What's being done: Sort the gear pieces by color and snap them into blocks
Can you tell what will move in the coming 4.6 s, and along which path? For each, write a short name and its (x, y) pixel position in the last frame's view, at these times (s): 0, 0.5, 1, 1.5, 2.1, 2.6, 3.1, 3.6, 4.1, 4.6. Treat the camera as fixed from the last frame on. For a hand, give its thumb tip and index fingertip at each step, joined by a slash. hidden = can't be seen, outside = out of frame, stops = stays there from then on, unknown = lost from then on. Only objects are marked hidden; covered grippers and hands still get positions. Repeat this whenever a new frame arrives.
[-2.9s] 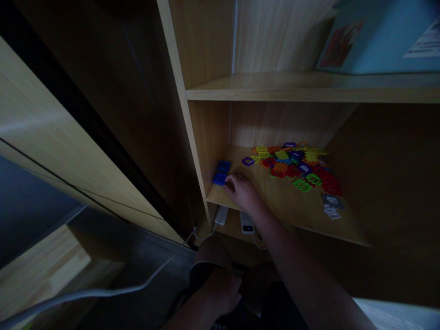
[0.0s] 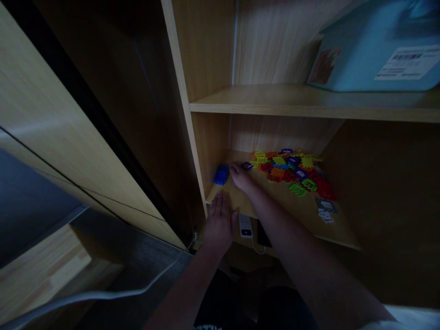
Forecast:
left hand: (235, 214)/(227, 197) (236, 197)/(220, 187) (235, 198)/(221, 186) (235, 198)/(221, 187) (236, 197)/(221, 186) (238, 196)/(222, 185) (235, 198)/(220, 187) (236, 198)/(220, 186) stops

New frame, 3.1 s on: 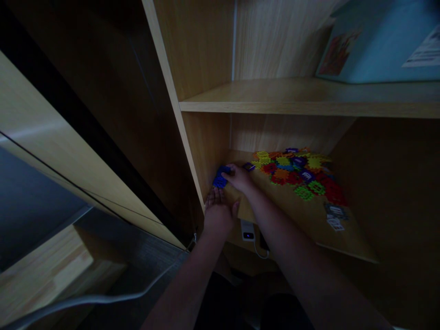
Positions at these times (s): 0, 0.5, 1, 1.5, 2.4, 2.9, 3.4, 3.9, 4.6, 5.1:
left hand: (236, 202)/(220, 190) (237, 202)/(220, 189) (237, 200)/(221, 188) (238, 199)/(223, 187) (238, 202)/(221, 189) (238, 202)/(222, 189) (237, 202)/(221, 189) (235, 203)/(220, 190) (233, 203)/(221, 190) (236, 194)/(226, 180)
right hand: (222, 174)/(224, 168) (222, 173)/(224, 167) (222, 174)/(224, 168) (221, 175)/(223, 170) (222, 174)/(224, 168) (226, 169)/(225, 169) (227, 168)/(225, 170) (234, 171)/(231, 173) (232, 171)/(229, 169) (230, 170)/(227, 167)

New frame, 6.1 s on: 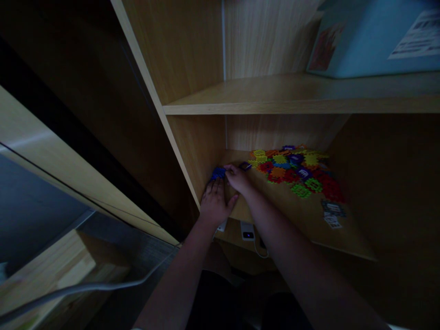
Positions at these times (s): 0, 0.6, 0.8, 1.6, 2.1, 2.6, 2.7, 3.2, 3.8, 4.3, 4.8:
left hand: (236, 196)/(222, 180) (230, 199)/(223, 187) (227, 207)/(222, 195) stops

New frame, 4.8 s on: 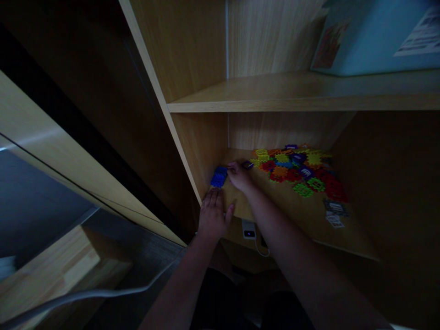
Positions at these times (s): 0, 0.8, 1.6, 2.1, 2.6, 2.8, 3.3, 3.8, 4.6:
orange gear piece: (280, 171) (280, 171) (280, 171) (280, 171) (275, 175) (273, 176) (267, 180) (264, 187) (267, 190)
left hand: (232, 205)/(223, 191) (231, 206)/(223, 190) (231, 216)/(223, 197) (247, 297)/(247, 296) (236, 299)/(239, 286) (235, 298)/(237, 285) (234, 297)/(237, 284) (234, 298)/(237, 286) (286, 237)/(291, 240)
right hand: (228, 170)/(227, 166) (228, 170)/(227, 166) (235, 177)/(234, 183) (265, 192)/(265, 193) (272, 178)/(275, 169) (274, 177)/(276, 172) (265, 185)/(267, 181) (258, 191)/(263, 188) (288, 171)/(288, 170)

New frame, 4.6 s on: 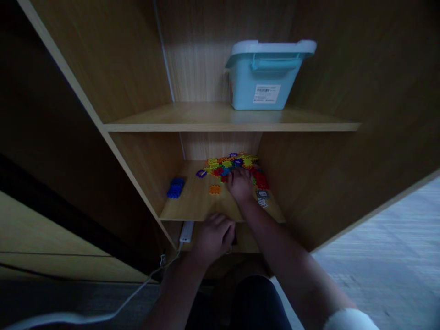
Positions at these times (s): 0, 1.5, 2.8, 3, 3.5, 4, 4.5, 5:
left hand: (231, 227)/(235, 228) (214, 187)/(213, 188) unknown
right hand: (231, 174)/(232, 174) (242, 174)/(241, 174) (216, 196)/(217, 187) (216, 196)/(217, 187) (216, 196)/(216, 187) (219, 186)/(219, 184) (225, 181)/(223, 181) (218, 184)/(216, 185)

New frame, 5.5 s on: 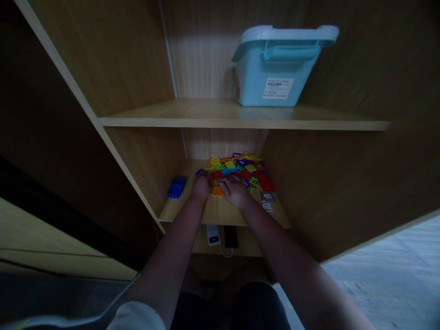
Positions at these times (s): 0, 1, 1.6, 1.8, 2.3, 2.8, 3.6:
orange gear piece: hidden hidden (219, 178) (220, 179) (219, 181) (219, 188) (217, 190)
left hand: (208, 182)/(214, 178) (209, 177)/(211, 178) (219, 180)/(218, 182) (220, 181)/(219, 182) (217, 178)/(215, 178) (211, 189)/(211, 183) (213, 197)/(215, 186)
right hand: (221, 184)/(220, 185) (221, 184)/(221, 185) (221, 183)/(221, 177) (222, 182)/(222, 179) (222, 184)/(224, 183) (224, 193)/(226, 191) (221, 195)/(224, 193)

